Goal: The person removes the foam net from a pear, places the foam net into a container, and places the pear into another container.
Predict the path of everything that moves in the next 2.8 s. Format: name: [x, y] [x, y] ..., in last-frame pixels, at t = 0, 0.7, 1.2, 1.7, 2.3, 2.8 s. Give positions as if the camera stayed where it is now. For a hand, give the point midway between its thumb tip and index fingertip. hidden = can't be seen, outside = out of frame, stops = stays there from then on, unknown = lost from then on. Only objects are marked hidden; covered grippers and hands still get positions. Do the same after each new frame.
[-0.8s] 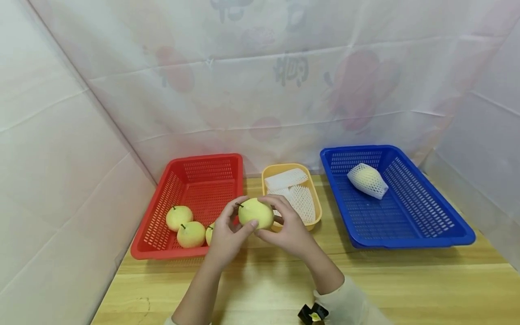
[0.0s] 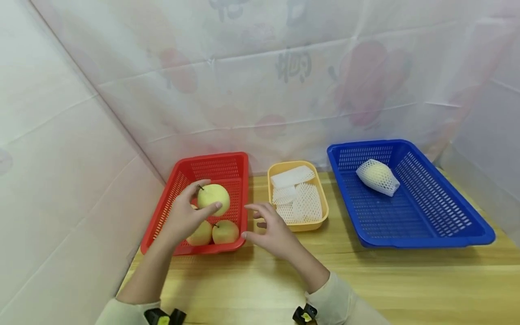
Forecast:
yellow pear: [214, 200] [214, 204] [216, 209] [218, 212] [218, 212] hidden
left hand: [219, 195] [218, 201] [221, 209] [220, 210] [220, 209] [238, 201]
right hand: [245, 222] [241, 232] [241, 233] [241, 233] [245, 232] [280, 212]

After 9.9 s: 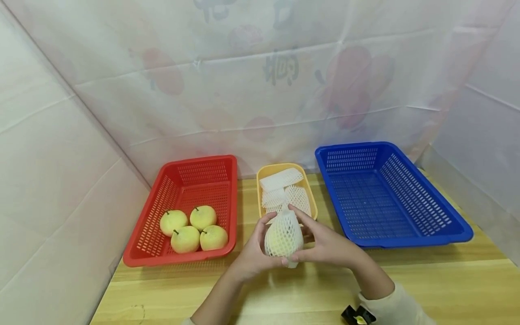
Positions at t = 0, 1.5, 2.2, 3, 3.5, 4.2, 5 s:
yellow pear: [284, 239] [286, 256] stops
white foam net: [284, 237] [286, 253] [285, 251] [285, 251] [285, 249] [285, 248] [284, 244]
left hand: [285, 238] [295, 255] [292, 252] [291, 249] [291, 255] [290, 249] [285, 242]
right hand: [294, 231] [287, 252] [290, 246] [289, 246] [292, 246] [297, 251] [299, 245]

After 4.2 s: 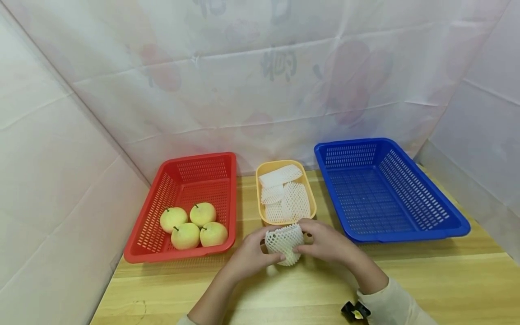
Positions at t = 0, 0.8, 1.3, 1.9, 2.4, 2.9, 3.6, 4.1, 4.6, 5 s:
white foam net: [284, 244] [284, 240] [282, 236] [283, 227] [284, 223] [291, 195] [285, 187] [282, 189] [282, 190] [283, 198]
left hand: [290, 245] [284, 238] [280, 234] [279, 231] [283, 231] [290, 242] stops
right hand: [296, 247] [298, 241] [297, 234] [301, 223] [304, 222] [314, 195] [306, 185] [302, 188] [300, 194] [302, 204]

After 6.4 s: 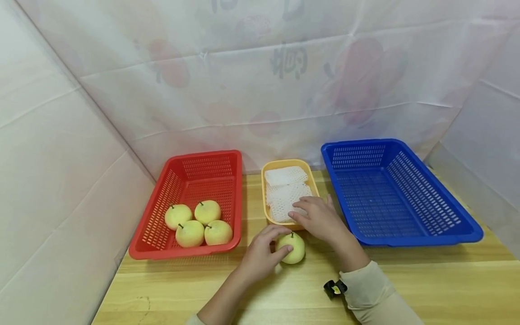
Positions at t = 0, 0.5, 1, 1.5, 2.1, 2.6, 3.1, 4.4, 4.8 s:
yellow pear: [291, 248] [290, 248] [290, 248] [290, 249] [291, 249] [290, 248] [287, 240] [275, 220] [263, 216]
left hand: [297, 243] [297, 243] [296, 242] [296, 241] [298, 244] [300, 246] [294, 236] [273, 216] [265, 213]
right hand: [295, 211] [298, 209] [296, 217] [294, 239] [294, 241] [292, 241] [287, 233] [277, 224] [268, 218]

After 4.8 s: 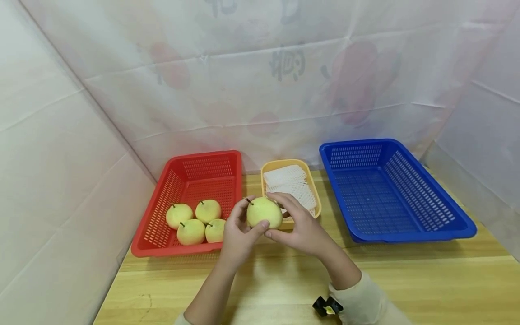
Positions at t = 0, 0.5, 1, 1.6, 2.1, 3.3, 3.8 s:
yellow pear: [264, 214] [247, 207] [228, 201] [218, 196] [190, 176] [196, 192] [197, 194]
left hand: [266, 211] [248, 203] [229, 195] [220, 188] [194, 166] [203, 187] [201, 189]
right hand: [268, 215] [252, 208] [232, 201] [228, 202] [233, 211] [235, 219] [236, 219]

